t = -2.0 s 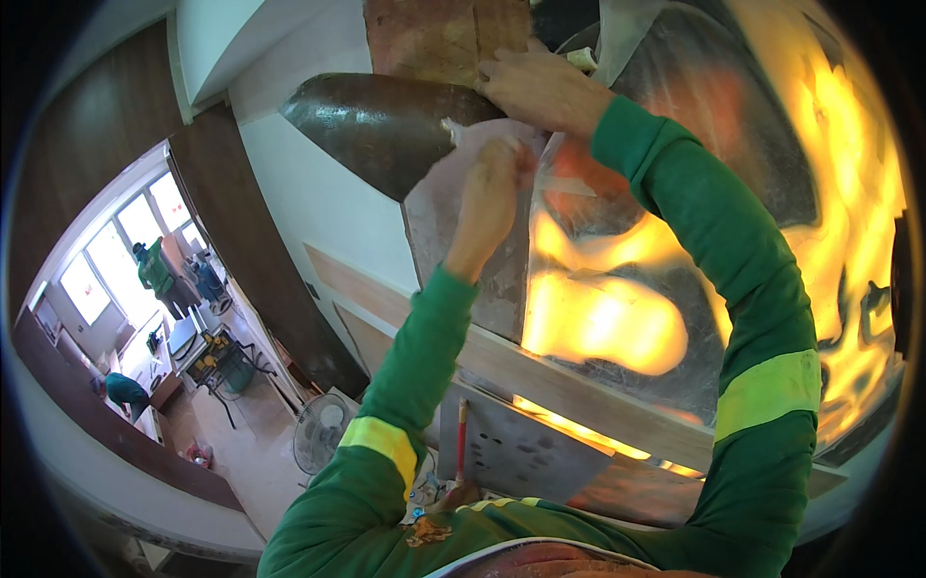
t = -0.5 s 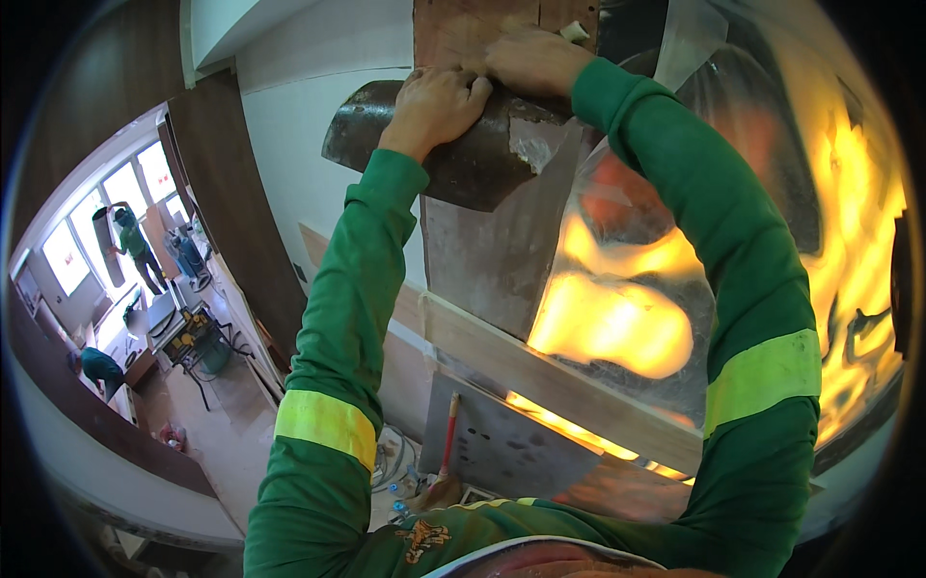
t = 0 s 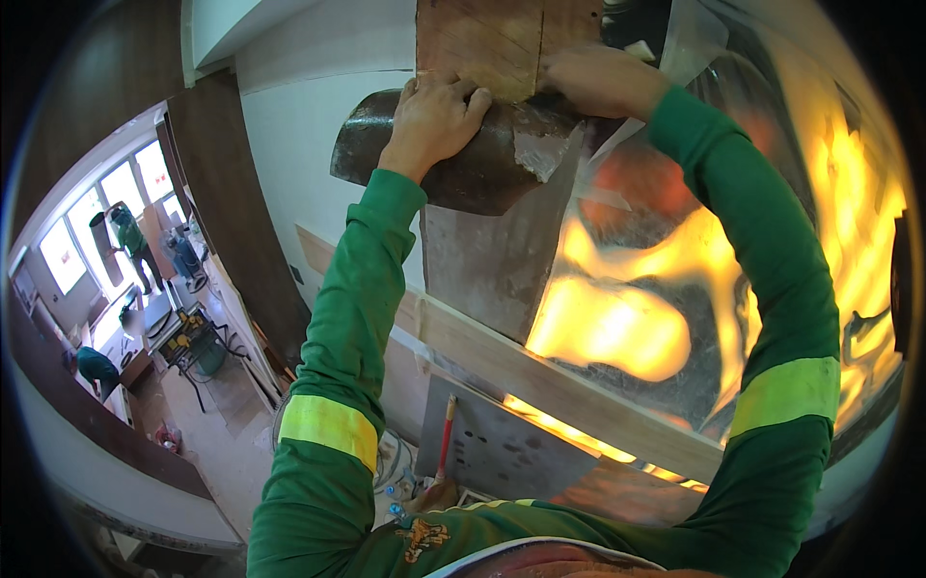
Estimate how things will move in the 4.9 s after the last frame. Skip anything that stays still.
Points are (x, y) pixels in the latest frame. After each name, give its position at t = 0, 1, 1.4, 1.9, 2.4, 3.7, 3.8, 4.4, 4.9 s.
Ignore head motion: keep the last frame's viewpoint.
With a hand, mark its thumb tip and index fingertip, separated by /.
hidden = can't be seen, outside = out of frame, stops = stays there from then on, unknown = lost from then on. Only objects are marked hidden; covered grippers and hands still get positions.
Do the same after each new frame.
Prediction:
dark brown curled laminate sheet: (456, 166) (399, 150) (396, 158) (453, 177) (468, 127) (402, 117) (399, 110) (428, 122) (436, 129)
left hand: (484, 93)/(474, 88) (484, 95)/(476, 98) (481, 98)/(473, 104) (481, 103)/(475, 94) (519, 70)/(507, 70) (540, 103)/(531, 93) (542, 108)/(526, 96) (568, 144)/(564, 106) (571, 146)/(570, 102)
right hand: (577, 91)/(558, 89) (450, 68)/(444, 68) (457, 79)/(458, 77) (541, 88)/(522, 83) (598, 94)/(595, 90) (613, 106)/(607, 103) (616, 97)/(607, 92) (631, 105)/(615, 103) (613, 95)/(598, 87)

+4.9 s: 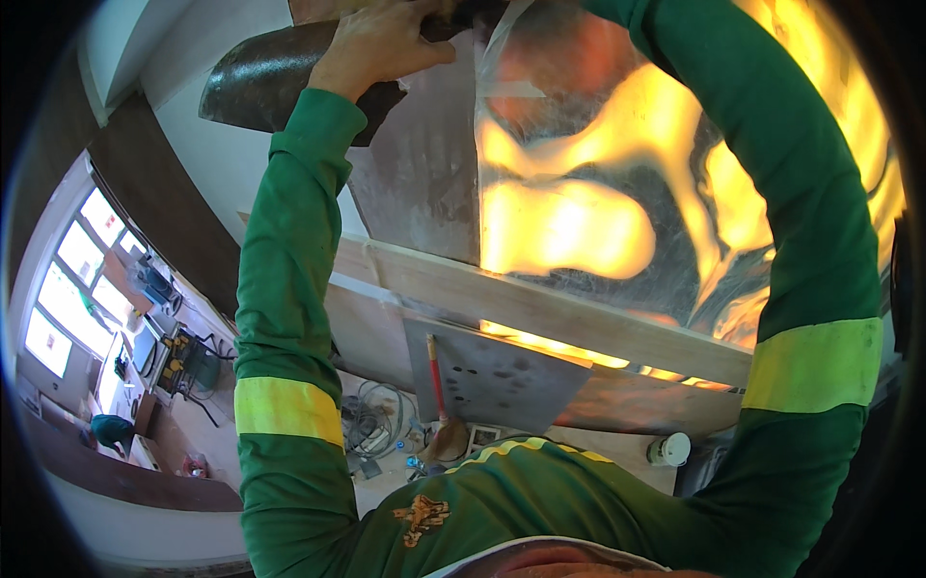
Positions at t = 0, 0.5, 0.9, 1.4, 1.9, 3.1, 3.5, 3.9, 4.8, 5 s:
dark brown curled laminate sheet: (297, 75) (288, 86) (285, 96) (295, 91) (295, 104) (309, 93) (307, 99) (301, 106) (321, 80) (314, 84)
chisel with dark blade: hidden hidden hidden hidden hidden hidden hidden hidden (442, 24) (414, 18)
left hand: (452, 47)/(443, 5) (438, 53)/(424, 14) (441, 55)/(428, 14) (446, 51)/(430, 11) (442, 55)/(426, 18) (443, 60)/(425, 18) (440, 64)/(426, 18) (434, 70)/(417, 22) (396, 83)/(394, 42) (387, 90)/(385, 47)
right hand: outside (491, 11)/(465, 9) outside outside (509, 5)/outside outside (432, 15)/(431, 7) (474, 15)/(471, 11) (482, 18)/(476, 18) (445, 14)/(447, 14)

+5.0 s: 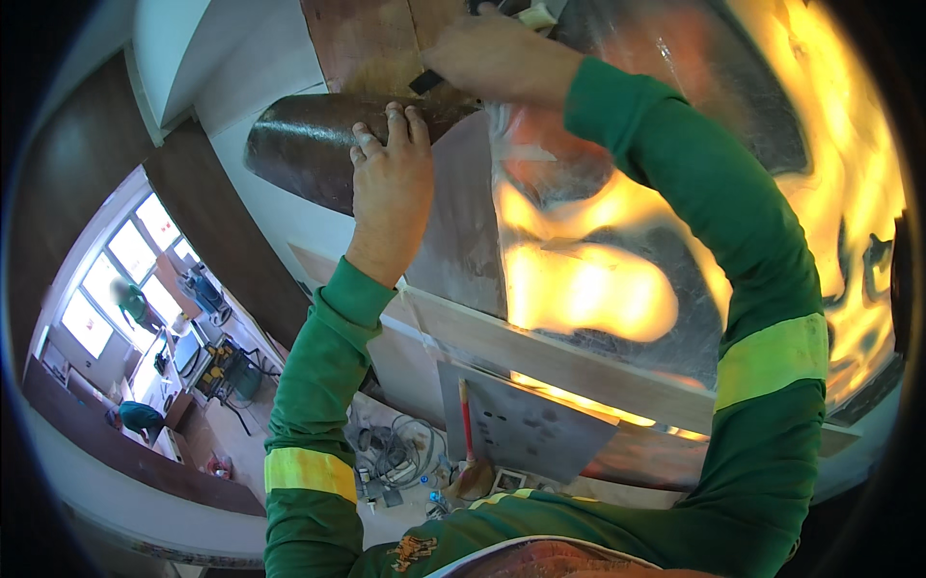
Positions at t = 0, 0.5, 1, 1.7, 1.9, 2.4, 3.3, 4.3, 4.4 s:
dark brown curled laminate sheet: (340, 147) (335, 152) (327, 144) (357, 147) (362, 157) (390, 162) (398, 172) (396, 177) (393, 179)
chisel with dark blade: (431, 79) (400, 93) (448, 82) (440, 81) (438, 80) (391, 78) (410, 90) (355, 110) (366, 104)
left hand: (409, 152)/(405, 110) (408, 156)/(404, 115) (411, 147)/(402, 108) (308, 86)/(295, 111) (301, 109)/(290, 132) (311, 138)/(310, 166) (318, 158)/(324, 189) (321, 166)/(328, 195) (319, 166)/(327, 196)
right hand: (460, 74)/(464, 74) (412, 85)/(416, 82) (482, 72)/(473, 65) (490, 98)/(470, 83) (471, 75)/(460, 68) (415, 67)/(405, 69) (432, 75)/(422, 77) (368, 98)/(357, 104) (382, 91)/(371, 97)

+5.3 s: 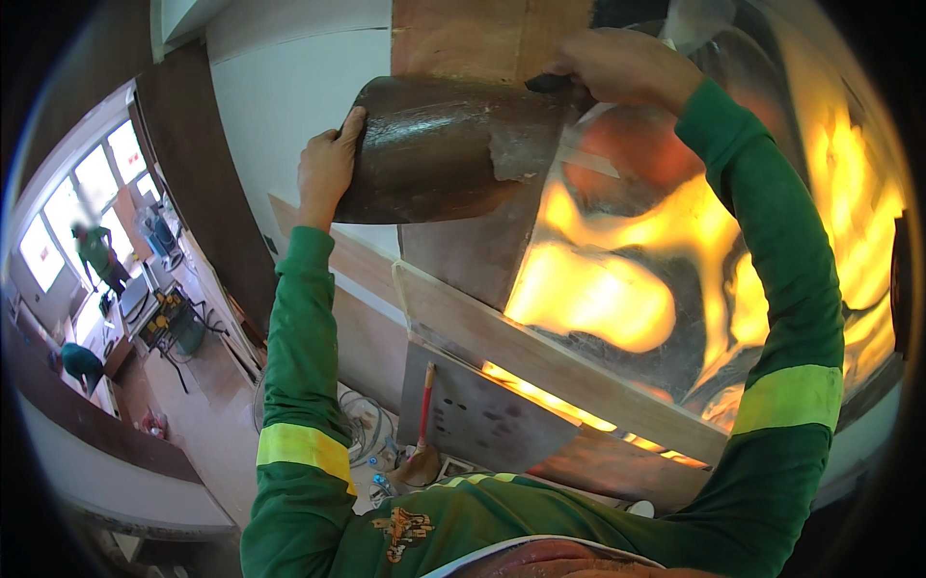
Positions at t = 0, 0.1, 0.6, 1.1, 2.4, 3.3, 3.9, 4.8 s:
dark brown curled laminate sheet: (441, 147) (439, 148) (419, 128) hidden hidden (446, 101) (414, 126) (384, 114)
chisel with dark blade: (550, 82) (566, 86) (709, 125) (543, 461) (546, 510) (559, 408) (674, 291) (701, 132)
clear plastic bottle with dark blue cap: hidden hidden hidden hidden hidden (534, 283) (665, 156) (611, 69)
left hand: (362, 111)/(346, 145) (361, 106)/(344, 141) (344, 71)/(316, 94) (240, 211)/(227, 183) (380, 467)/(375, 460) (515, 239)/(496, 188) outside/(597, 10) (496, 131)/(497, 103)
right hand: (589, 77)/(562, 72) (601, 80)/(572, 73) (683, 115)/(684, 67) (531, 437)/(527, 444) (535, 517)/(535, 524) (594, 411)/(552, 352) (673, 245)/(672, 237) (649, 90)/(667, 75)

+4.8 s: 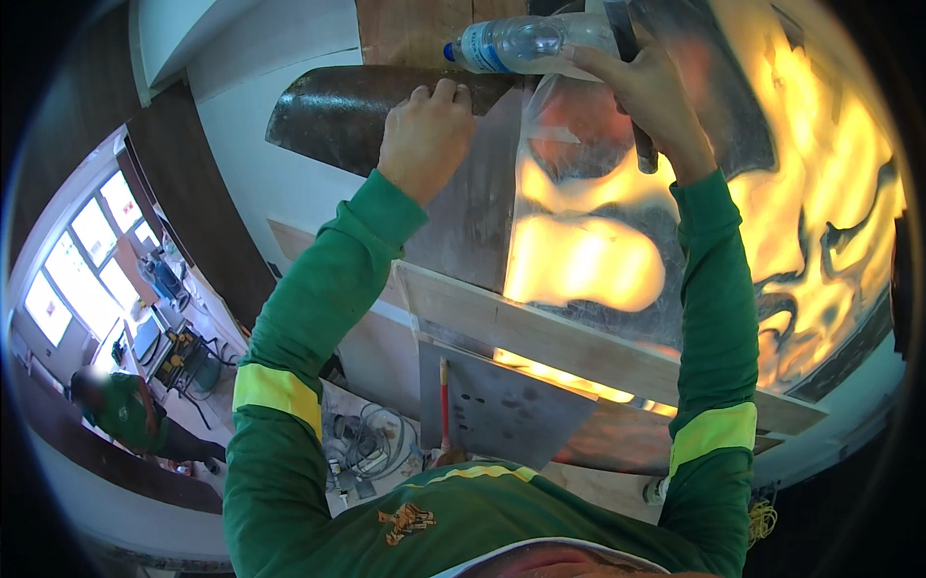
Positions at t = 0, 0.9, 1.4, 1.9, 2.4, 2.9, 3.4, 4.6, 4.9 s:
chisel with dark blade: (632, 79) (664, 71) (663, 91) (571, 20) (565, 9) (688, 99) (590, 6) (580, 299) (534, 429)
clear plastic bottle with dark blue cap: (543, 45) (569, 40) (561, 37) (489, 30) (487, 24) (583, 47) (500, 22) (584, 175) (518, 356)
left hand: (462, 119)/(459, 95) (463, 106)/(462, 85) (460, 106)/(459, 86) (463, 119)/(464, 97) (462, 118)/(464, 95) (460, 110)/(461, 86) (467, 112)/(466, 89) (540, 311)/(489, 229) (532, 381)/(501, 322)
right hand: (574, 53)/(596, 40) (603, 47)/(628, 36) (618, 43)/(633, 46) (512, 26)/(544, 10) (515, 23)/(548, 9) (635, 49)/(645, 34) (548, 11)/(574, 1) (634, 253)/(596, 232) (571, 376)/(538, 376)

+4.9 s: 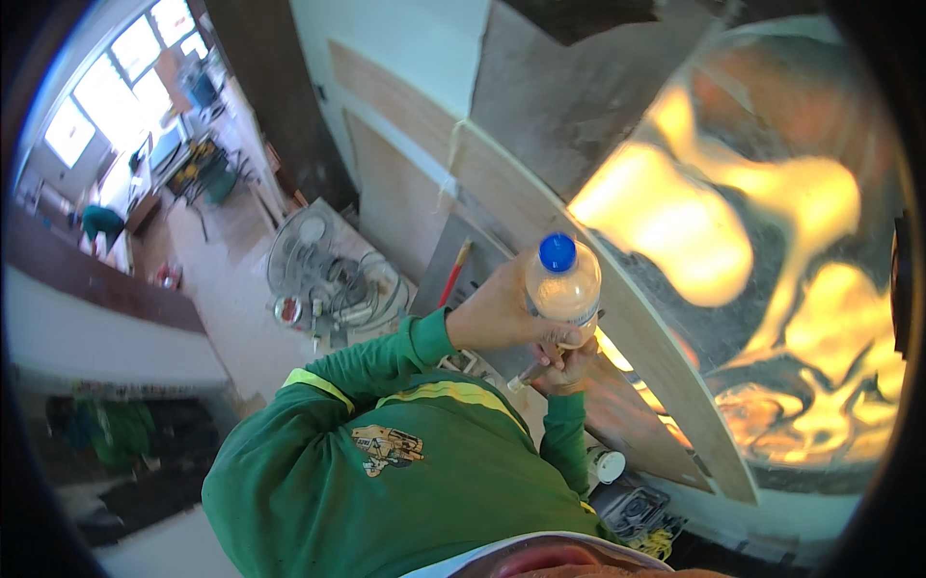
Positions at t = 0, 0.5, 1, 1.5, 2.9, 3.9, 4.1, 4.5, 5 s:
dark brown curled laminate sheet: (579, 14) (579, 14) (579, 14) (579, 14) (579, 14) outside outside stops
chisel with dark blade: (538, 368) (507, 379) (490, 427) (488, 431) (548, 273) outside outside outside outside
clear plastic bottle with dark blue cap: (563, 289) (414, 312) (373, 349) (359, 344) hidden hidden hidden hidden hidden
left hand: (576, 336)/(569, 247) (427, 328)/(409, 293) (384, 357)/(365, 341) (371, 348)/(350, 339) (500, 277)/(514, 259) outside outside outside (639, 5)/outside
right hand: (601, 333)/(567, 313) (497, 358)/(492, 365) (479, 420)/(479, 426) (482, 425)/(481, 433) (570, 291)/(576, 263) unknown

